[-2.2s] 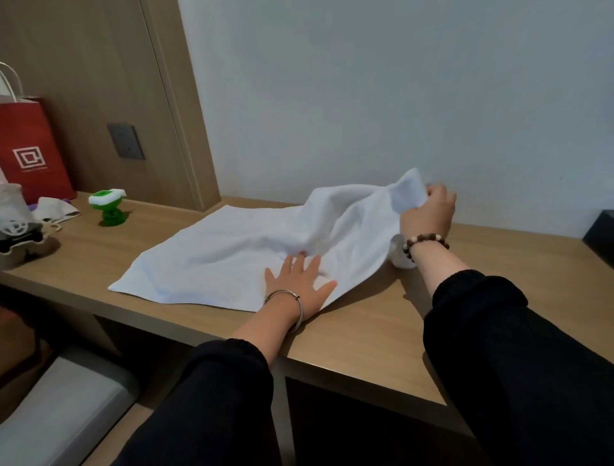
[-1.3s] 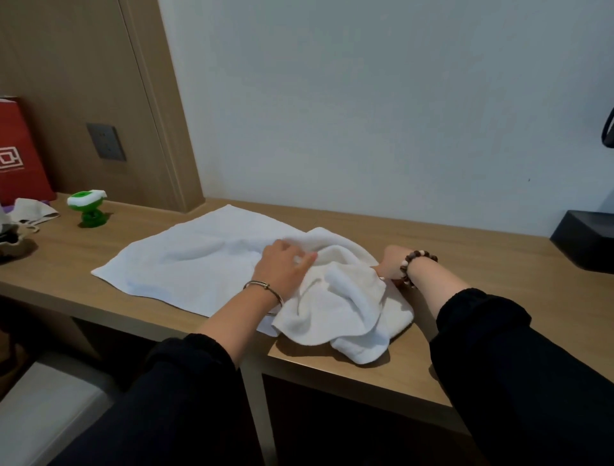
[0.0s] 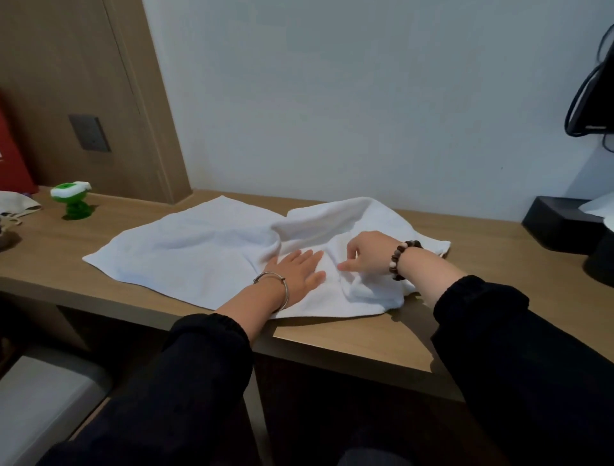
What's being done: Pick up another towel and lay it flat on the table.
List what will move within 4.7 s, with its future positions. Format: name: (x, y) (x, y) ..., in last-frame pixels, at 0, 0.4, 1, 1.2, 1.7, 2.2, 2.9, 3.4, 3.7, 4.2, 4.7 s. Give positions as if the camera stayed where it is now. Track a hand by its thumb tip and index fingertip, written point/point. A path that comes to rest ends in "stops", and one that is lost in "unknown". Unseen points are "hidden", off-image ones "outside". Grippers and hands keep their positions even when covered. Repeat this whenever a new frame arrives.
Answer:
white towel: (278, 256) (285, 267) (320, 265) (323, 262) (313, 271) (309, 264) (313, 261) (322, 263) stops
left hand: (319, 271)/(320, 251) (320, 276)/(317, 260) (288, 255)/(288, 236) (293, 251)/(273, 246) (295, 245)/(285, 230) (286, 230)/(280, 218) (368, 255)/(361, 235) (367, 253)/(360, 234) (355, 247)/(352, 235) (337, 257)/(335, 234) (219, 268)/(213, 250)
right hand: (341, 265)/(353, 269) (410, 270)/(409, 275) (370, 252)/(374, 232) (364, 254)/(378, 243) (336, 246)/(344, 232) (331, 231)/(337, 218) (422, 226)/(430, 218) (407, 230)/(418, 221) (412, 257)/(421, 243) (399, 262)/(410, 245) (252, 253)/(267, 234)

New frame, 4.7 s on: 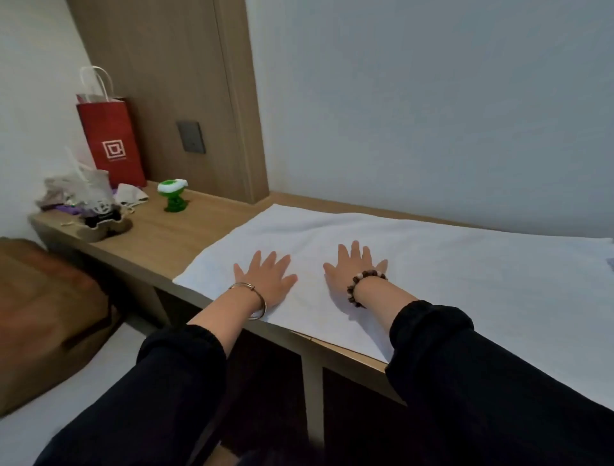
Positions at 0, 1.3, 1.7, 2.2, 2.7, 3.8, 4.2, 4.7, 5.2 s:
white towel: (403, 283) (374, 269) (440, 285) (443, 291) (395, 318) (379, 290) (378, 283) (388, 277) (394, 308)
left hand: (292, 273)/(287, 253) (268, 212)/(262, 215) (341, 258)/(340, 266) (323, 274)/(328, 258) (364, 259)/(349, 252) (356, 247)/(356, 227) (347, 238)/(353, 227) (336, 220)/(344, 216) (313, 245)/(316, 248)
right hand: (327, 262)/(341, 243) (347, 236)/(347, 229) (441, 235)/(440, 234) (385, 255)/(401, 269) (398, 261)/(398, 259) (442, 242)/(433, 232) (443, 230)/(432, 227) (449, 188)/(445, 190) (478, 235)/(489, 252)

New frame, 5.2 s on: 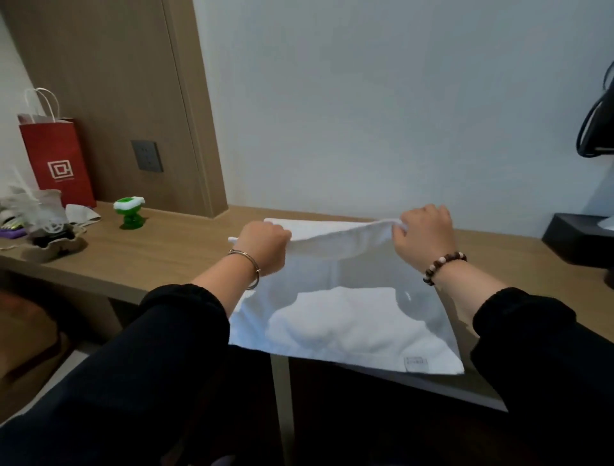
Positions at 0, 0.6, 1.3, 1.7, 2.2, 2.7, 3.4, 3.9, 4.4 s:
white towel: (343, 288) (340, 264) (343, 258) (344, 279) (341, 266) (341, 268) (349, 270) (345, 280) (347, 276)
left hand: (274, 244)/(277, 246) (309, 281)/(308, 261) (276, 239)/(300, 225) (276, 297)/(303, 285) (294, 289)/(294, 277) (258, 267)/(266, 274) (251, 255)/(260, 252) (255, 308)/(240, 313) (310, 294)/(304, 293)
right hand: (399, 225)/(408, 237) (389, 278)/(383, 258) (408, 237)/(393, 215) (417, 300)/(393, 278) (410, 284)/(413, 271) (446, 260)/(435, 264) (446, 245)/(437, 242) (453, 299)/(455, 288) (386, 284)/(397, 295)

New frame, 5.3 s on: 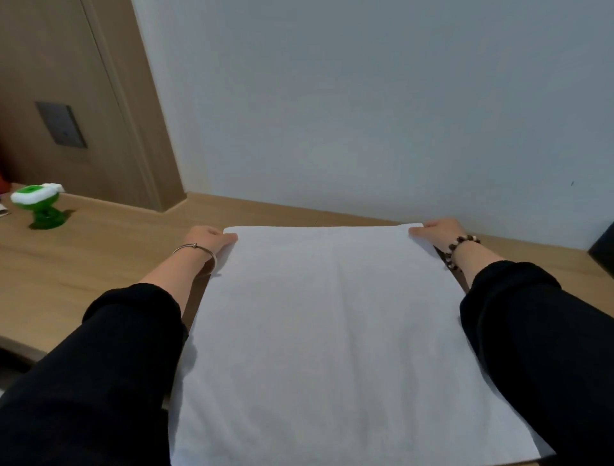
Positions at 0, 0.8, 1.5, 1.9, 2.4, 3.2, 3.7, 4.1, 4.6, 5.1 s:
white towel: (336, 327) (334, 311) (340, 301) (340, 301) (340, 301) (342, 299) (344, 300) (340, 302) (337, 301) (329, 293)
left hand: (235, 237)/(223, 246) (235, 223)/(228, 222) (306, 281)/(300, 261) (297, 334)/(297, 299) (239, 411)/(266, 360) (198, 396)/(210, 399) (204, 408)/(216, 409) (263, 373)/(246, 385) (285, 391)/(282, 403) (296, 328)/(294, 326)
right hand: (412, 232)/(421, 236) (417, 218)/(417, 225) (349, 266)/(354, 242) (326, 306)/(331, 278) (287, 402)/(282, 357) (345, 353)/(342, 356) (347, 358)/(351, 361) (346, 373)/(334, 370) (349, 384)/(345, 385) (333, 370)/(312, 364)

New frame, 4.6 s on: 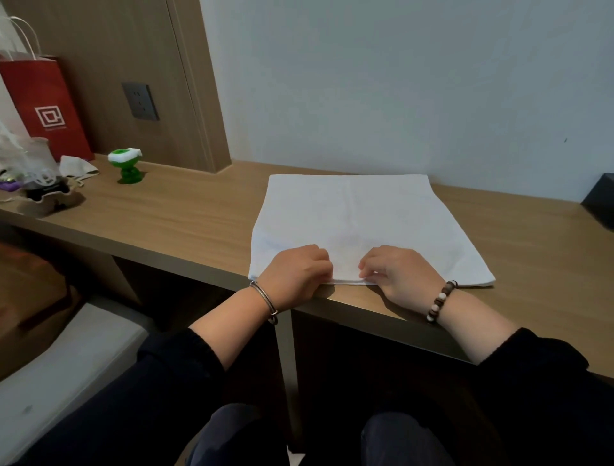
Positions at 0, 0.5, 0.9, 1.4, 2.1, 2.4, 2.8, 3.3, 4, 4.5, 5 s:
white towel: (357, 226) (351, 223) (350, 222) (349, 222) (348, 230) (359, 238) (365, 244) (365, 245) (364, 257) (360, 256) (360, 260)
left hand: (319, 275)/(317, 281) (326, 240)/(324, 242) (326, 247)/(330, 235) (321, 248)/(329, 233) (326, 243)/(313, 235) (315, 234)/(317, 229) (332, 235)/(318, 215) (329, 237)/(327, 217) (327, 231)/(319, 209) (316, 219)/(301, 203) (322, 221)/(314, 202)
right hand: (364, 274)/(361, 276) (353, 265)/(338, 263) (417, 266)/(409, 269) (429, 269)/(419, 271) (383, 235)/(374, 237) (390, 237)/(406, 248) (353, 231)/(352, 223) (395, 213)/(403, 208) (388, 209)/(390, 197) (387, 207)/(394, 195) (371, 193)/(370, 184)

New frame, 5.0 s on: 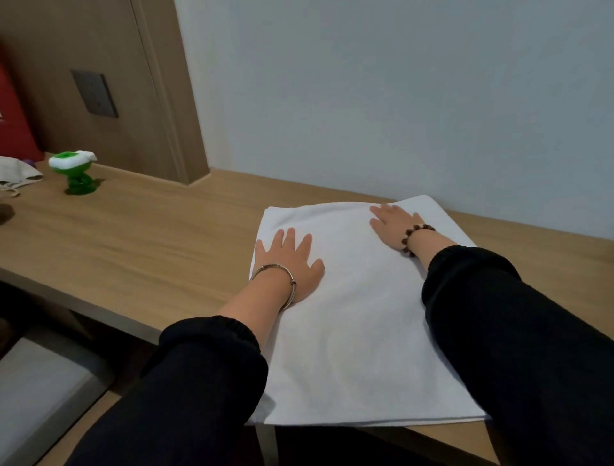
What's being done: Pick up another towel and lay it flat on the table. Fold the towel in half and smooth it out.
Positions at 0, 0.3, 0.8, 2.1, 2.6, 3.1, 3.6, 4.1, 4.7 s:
white towel: (360, 303) (364, 304) (362, 295) (373, 276) (373, 286) stops
left hand: (315, 257)/(305, 230) (316, 256)/(308, 229) (325, 234)/(322, 217) (316, 246)/(312, 225) (350, 286)/(348, 258) (310, 298)/(308, 268) (286, 294)/(281, 261) (315, 310)/(305, 281) (328, 254)/(316, 246)
right hand: (374, 219)/(373, 207) (407, 212)/(417, 204) (348, 224)/(352, 209) (334, 247)/(341, 228) (402, 270)/(409, 248) (390, 301)/(399, 273) (458, 306)/(470, 276) (450, 298)/(461, 272) (390, 251)/(403, 235)

